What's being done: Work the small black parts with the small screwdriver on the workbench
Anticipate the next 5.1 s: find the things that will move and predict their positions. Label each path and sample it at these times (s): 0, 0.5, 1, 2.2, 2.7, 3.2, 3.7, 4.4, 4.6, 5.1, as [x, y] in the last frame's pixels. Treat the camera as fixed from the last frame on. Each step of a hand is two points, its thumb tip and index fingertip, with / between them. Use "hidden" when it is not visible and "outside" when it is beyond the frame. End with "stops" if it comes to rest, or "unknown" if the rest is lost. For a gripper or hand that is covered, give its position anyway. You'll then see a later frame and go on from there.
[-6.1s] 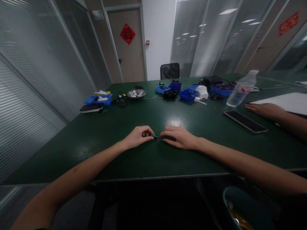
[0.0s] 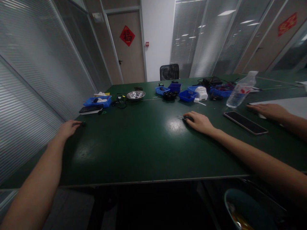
left hand: [80, 124]/[81, 124] [87, 122]/[79, 125] [84, 124]/[81, 123] [77, 124]/[76, 124] [78, 122]/[77, 121] [83, 122]/[82, 121] unknown

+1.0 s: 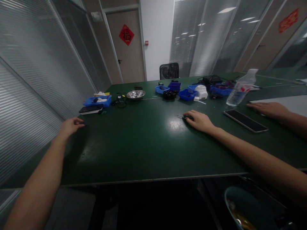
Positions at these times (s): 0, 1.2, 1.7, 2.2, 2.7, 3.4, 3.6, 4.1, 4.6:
left hand: [84, 124]/[81, 123] [77, 123]/[76, 124] [78, 122]/[77, 120] [83, 121]/[82, 121] unknown

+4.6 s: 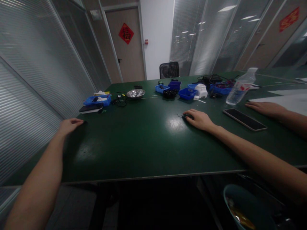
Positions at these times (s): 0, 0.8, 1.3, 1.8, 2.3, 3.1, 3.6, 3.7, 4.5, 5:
small screwdriver: [186, 116] [185, 116] [185, 116] [185, 116] [185, 115] [180, 121] [166, 138] [168, 140] stops
small black oval plastic part: [83, 123] [83, 122] [84, 123] [83, 123] [83, 123] [114, 122] [151, 141] stops
right hand: [186, 118]/[183, 115] [187, 118]/[184, 115] [187, 118]/[184, 115] [187, 118]/[184, 115] [187, 118]/[184, 115] [181, 123]/[178, 120] [168, 142]/[163, 139] [168, 143]/[164, 140] [167, 145]/[162, 141] [167, 145]/[163, 141]

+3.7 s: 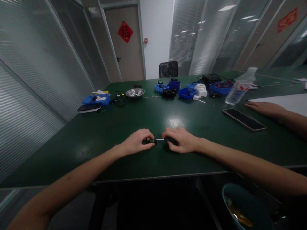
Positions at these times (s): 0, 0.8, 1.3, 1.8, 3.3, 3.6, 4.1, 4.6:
small screwdriver: [167, 140] [166, 141] [166, 141] [165, 142] [164, 141] [164, 141] [165, 138] [167, 131]
tiny green circuit board: hidden hidden hidden [152, 142] [154, 140] [153, 140] [153, 137] [153, 136]
left hand: [154, 146]/[153, 143] [152, 147]/[152, 144] [152, 146]/[151, 143] [154, 148]/[153, 144] [154, 147]/[152, 144] [154, 147]/[152, 144] [153, 147]/[154, 140] [153, 147]/[158, 130]
right hand: [168, 144]/[163, 140] [166, 145]/[162, 141] [166, 145]/[162, 141] [165, 146]/[161, 141] [164, 145]/[159, 141] [164, 145]/[159, 140] [164, 142]/[160, 137] [166, 135]/[163, 130]

